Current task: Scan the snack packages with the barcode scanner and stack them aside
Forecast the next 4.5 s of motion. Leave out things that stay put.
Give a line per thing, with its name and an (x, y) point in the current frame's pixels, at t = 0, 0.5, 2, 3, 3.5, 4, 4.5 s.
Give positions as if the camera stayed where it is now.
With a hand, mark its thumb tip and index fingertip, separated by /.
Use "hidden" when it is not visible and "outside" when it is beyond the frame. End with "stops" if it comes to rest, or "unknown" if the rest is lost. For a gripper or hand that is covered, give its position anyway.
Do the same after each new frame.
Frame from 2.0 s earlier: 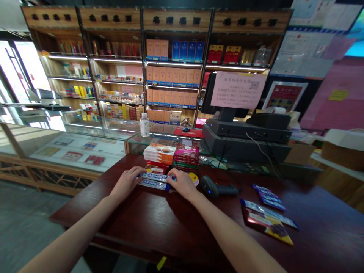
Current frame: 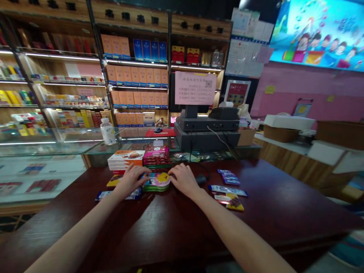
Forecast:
long blue-and-white snack packet: (228, 190) (228, 190) (217, 177) (173, 166) (160, 171) (163, 168) (160, 168)
left hand: (149, 178)/(150, 174) (183, 173)/(184, 170) (212, 174)/(211, 175) (161, 165)/(160, 166) (150, 169)/(149, 170) (152, 167)/(154, 163) (153, 172)/(154, 164)
right hand: (170, 176)/(169, 176) (202, 173)/(200, 172) (221, 178)/(218, 174) (186, 168)/(183, 164) (174, 172)/(168, 165) (174, 171)/(171, 160) (174, 169)/(171, 165)

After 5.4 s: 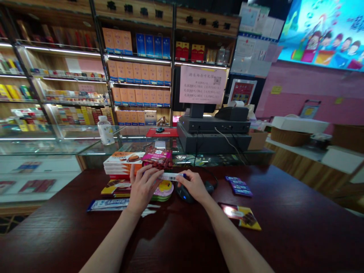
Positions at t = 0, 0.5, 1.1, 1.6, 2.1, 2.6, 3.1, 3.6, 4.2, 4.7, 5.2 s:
long blue-and-white snack packet: (169, 176) (158, 173) (153, 173) (153, 174) (153, 174) (153, 173) (162, 178) (163, 182) (148, 181) (131, 187) (122, 201)
black handheld barcode scanner: (187, 193) (187, 193) (186, 188) (180, 187) (182, 186) (189, 183) (195, 184) stops
left hand: (159, 180)/(164, 171) (150, 177)/(154, 169) (145, 177)/(147, 169) (146, 177)/(149, 170) (146, 177)/(149, 170) (144, 177)/(147, 169) (152, 180)/(157, 174) (154, 181)/(158, 177) (136, 184)/(140, 181) (115, 191)/(122, 184) (103, 210)/(110, 201)
right hand: (177, 176)/(176, 181) (203, 190)/(192, 177) (194, 194)/(185, 178) (188, 194)/(180, 176) (189, 193)/(183, 173) (196, 190)/(190, 173) (183, 176)/(178, 172) (169, 185)/(165, 185) (151, 186)/(150, 184) (133, 193)/(133, 191) (125, 209)/(125, 203)

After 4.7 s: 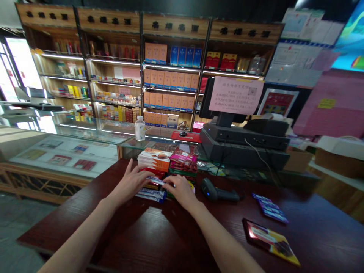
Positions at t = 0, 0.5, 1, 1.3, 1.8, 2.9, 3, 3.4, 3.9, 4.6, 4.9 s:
long blue-and-white snack packet: (156, 181) (148, 192) (146, 193) (147, 191) (147, 193) (134, 191) stops
red-and-yellow chocolate snack pack: (271, 241) (271, 241) (271, 241) (271, 241) (271, 241) (271, 241) (271, 241) (271, 241) (271, 241) (271, 241) (272, 232)
left hand: (149, 180)/(154, 176) (139, 194)/(144, 188) (139, 195)/(143, 190) (140, 193)/(144, 189) (138, 196)/(144, 190) (178, 187)/(181, 182) (184, 188)/(188, 182) (214, 189)/(218, 186) (252, 220)/(251, 210) (257, 241)/(260, 221) (255, 230)/(259, 213)
right hand: (163, 186)/(162, 184) (155, 198)/(155, 193) (155, 201)/(154, 198) (157, 197)/(155, 195) (156, 201)/(154, 197) (194, 189)/(191, 185) (202, 188)/(199, 184) (235, 189)/(231, 184) (253, 197)/(248, 193) (255, 198)/(250, 195) (259, 195)/(253, 193)

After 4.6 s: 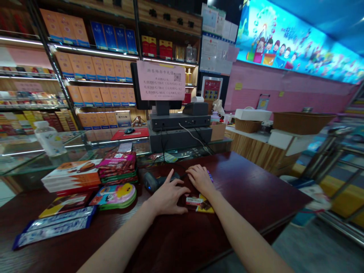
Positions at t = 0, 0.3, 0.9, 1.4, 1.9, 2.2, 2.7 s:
red-and-yellow chocolate snack pack: (199, 203) (196, 199) (173, 181) (150, 181) (122, 186) (114, 189) (109, 190)
left hand: (187, 212)/(190, 193) (184, 205)/(187, 188) (164, 189)/(164, 178) (140, 190)/(139, 180) (108, 198)/(109, 186) (101, 201)/(101, 191) (96, 196)/(94, 184)
right hand: (189, 174)/(186, 173) (191, 171)/(188, 171) (178, 189)/(178, 167) (167, 185)/(160, 168) (143, 187)/(134, 170) (135, 190)/(126, 175) (126, 192)/(126, 182)

